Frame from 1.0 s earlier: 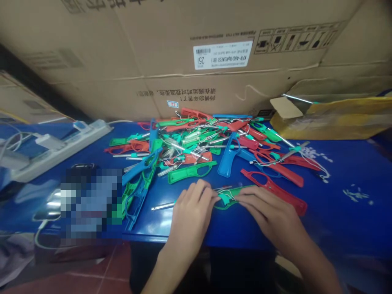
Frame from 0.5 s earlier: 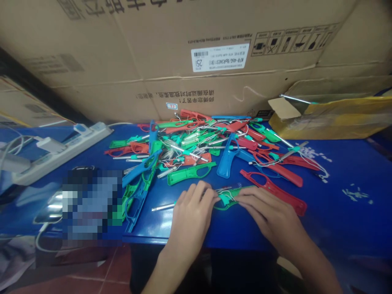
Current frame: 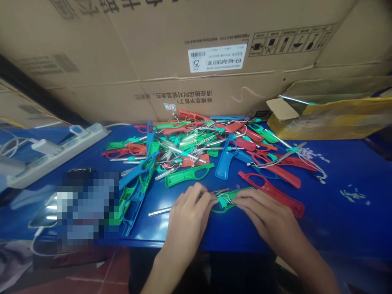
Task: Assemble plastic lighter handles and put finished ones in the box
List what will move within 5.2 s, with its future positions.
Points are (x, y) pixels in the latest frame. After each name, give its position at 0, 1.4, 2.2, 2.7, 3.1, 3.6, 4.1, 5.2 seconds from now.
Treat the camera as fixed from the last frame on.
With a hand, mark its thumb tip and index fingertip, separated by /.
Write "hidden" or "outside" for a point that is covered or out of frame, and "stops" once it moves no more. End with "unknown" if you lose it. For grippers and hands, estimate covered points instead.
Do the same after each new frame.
left hand: (214, 200)/(213, 203) (206, 212)/(215, 197) (203, 211)/(206, 210) (197, 203)/(202, 198) (199, 201)/(202, 203) (198, 204)/(202, 199) (203, 217)/(209, 214) (217, 208)/(226, 194)
right hand: (244, 204)/(233, 204) (236, 201)/(222, 198) (225, 208)/(220, 201) (234, 201)/(226, 194) (270, 209)/(261, 204) (302, 176)/(290, 169) (180, 179)/(180, 174) (271, 186)/(280, 154)

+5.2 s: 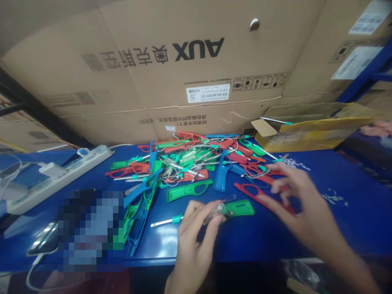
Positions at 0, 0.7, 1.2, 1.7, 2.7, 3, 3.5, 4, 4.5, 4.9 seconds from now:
clear lighter fuel tank: (216, 212) (233, 231) (204, 213) (209, 218) (217, 220) (215, 220) (216, 220) (216, 222) (208, 218) (242, 209)
small white plastic lever: hidden hidden hidden hidden (227, 220) (226, 222) (227, 223) (225, 226) (200, 216) (234, 205)
left hand: (218, 216)/(225, 202) (234, 241)/(242, 215) (208, 216)/(208, 210) (211, 218)/(213, 215) (216, 222)/(223, 217) (215, 221)/(222, 218) (214, 221)/(226, 221) (213, 224)/(224, 221) (196, 223)/(188, 204) (227, 219)/(224, 197)
right hand: (262, 193)/(265, 166) (312, 164)/(310, 168) unknown

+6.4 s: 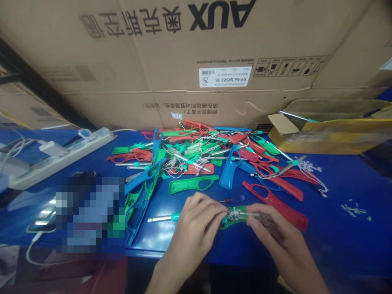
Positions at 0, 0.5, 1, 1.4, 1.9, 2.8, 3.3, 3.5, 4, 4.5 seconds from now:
left hand: (224, 215)/(232, 214) (225, 215)/(232, 215) (225, 215)/(232, 214) (225, 215)/(231, 216) (225, 215)/(232, 214) (224, 214)/(231, 204) (222, 231)/(218, 204) (220, 229)/(219, 209) (218, 228)/(219, 212) (217, 226)/(220, 209)
right hand: (249, 222)/(245, 214) (247, 220)/(243, 214) (246, 222)/(240, 212) (245, 224)/(241, 215) (245, 224)/(239, 214) (247, 217)/(244, 207) (246, 212)/(243, 201) (247, 214)/(243, 208) (246, 212)/(242, 210) (250, 216)/(241, 207)

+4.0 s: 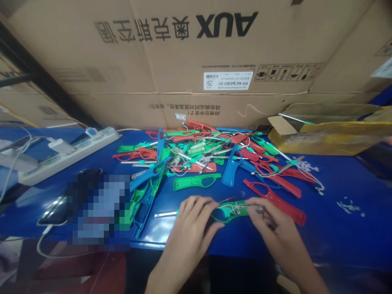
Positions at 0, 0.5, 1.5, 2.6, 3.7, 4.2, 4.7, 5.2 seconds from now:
left hand: (221, 223)/(222, 207) (220, 220)/(223, 204) (220, 221)/(222, 205) (218, 218)/(220, 208) (230, 223)/(223, 200) (202, 212)/(206, 201) (204, 209)/(211, 204) (201, 209)/(210, 202)
right hand: (247, 207)/(244, 206) (252, 211)/(242, 203) (234, 215)/(227, 209) (232, 211)/(227, 208) (273, 209)/(271, 196) (229, 216)/(225, 200) (228, 219)/(225, 205) (228, 219)/(227, 208)

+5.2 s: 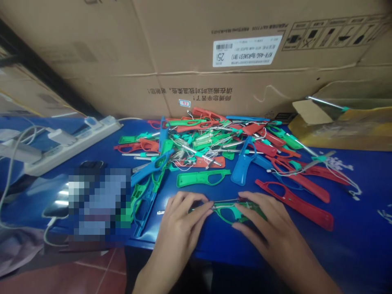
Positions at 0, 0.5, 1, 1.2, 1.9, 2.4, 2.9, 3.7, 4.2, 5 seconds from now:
green lighter shell with metal nozzle and wiring: (236, 212) (239, 211) (240, 213) (241, 214) (240, 212) (242, 214) (245, 215) (248, 216) (246, 219) (240, 214)
green lighter cover shell: (202, 178) (202, 178) (202, 178) (202, 178) (202, 178) (202, 178) (202, 178) (202, 178) (193, 178) (262, 237)
clear lighter fuel tank: hidden hidden hidden hidden hidden (256, 208) (260, 210) stops
left hand: (207, 209)/(218, 202) (207, 209)/(219, 203) (208, 210)/(219, 205) (207, 210)/(219, 205) (208, 210)/(218, 205) (209, 211)/(219, 205) (209, 211)/(220, 205) (210, 211)/(217, 203) (200, 207)/(202, 188) (212, 231)/(222, 212)
right hand: (238, 223)/(237, 210) (238, 223)/(238, 210) (235, 223)/(236, 207) (236, 223)/(238, 209) (235, 222)/(237, 210) (240, 218)/(238, 209) (258, 212)/(255, 198) (338, 225)/(328, 203) (202, 184)/(197, 177) (264, 246)/(280, 227)

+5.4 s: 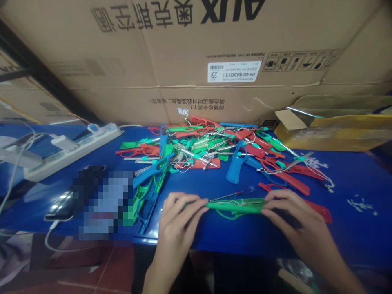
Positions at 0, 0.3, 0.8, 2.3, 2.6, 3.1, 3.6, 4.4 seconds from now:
green lighter shell with metal nozzle and wiring: (236, 208) (238, 208) (238, 207) (239, 209) (239, 209) (242, 209) (243, 213) (246, 219)
green lighter cover shell: (236, 207) (238, 204) (238, 204) (240, 205) (240, 205) (243, 206) (244, 209) (246, 215)
left hand: (204, 209)/(212, 202) (205, 207)/(211, 200) (202, 203)/(207, 199) (210, 207)/(214, 203) (210, 207)/(215, 202) (211, 205)/(216, 203) (213, 208)/(217, 206) (216, 209)/(219, 203)
right hand: (264, 211)/(264, 208) (265, 209)/(263, 196) (259, 209)/(256, 192) (259, 211)/(253, 199) (260, 211)/(256, 199) (259, 213)/(255, 200) (262, 219)/(256, 203) (263, 225)/(250, 208)

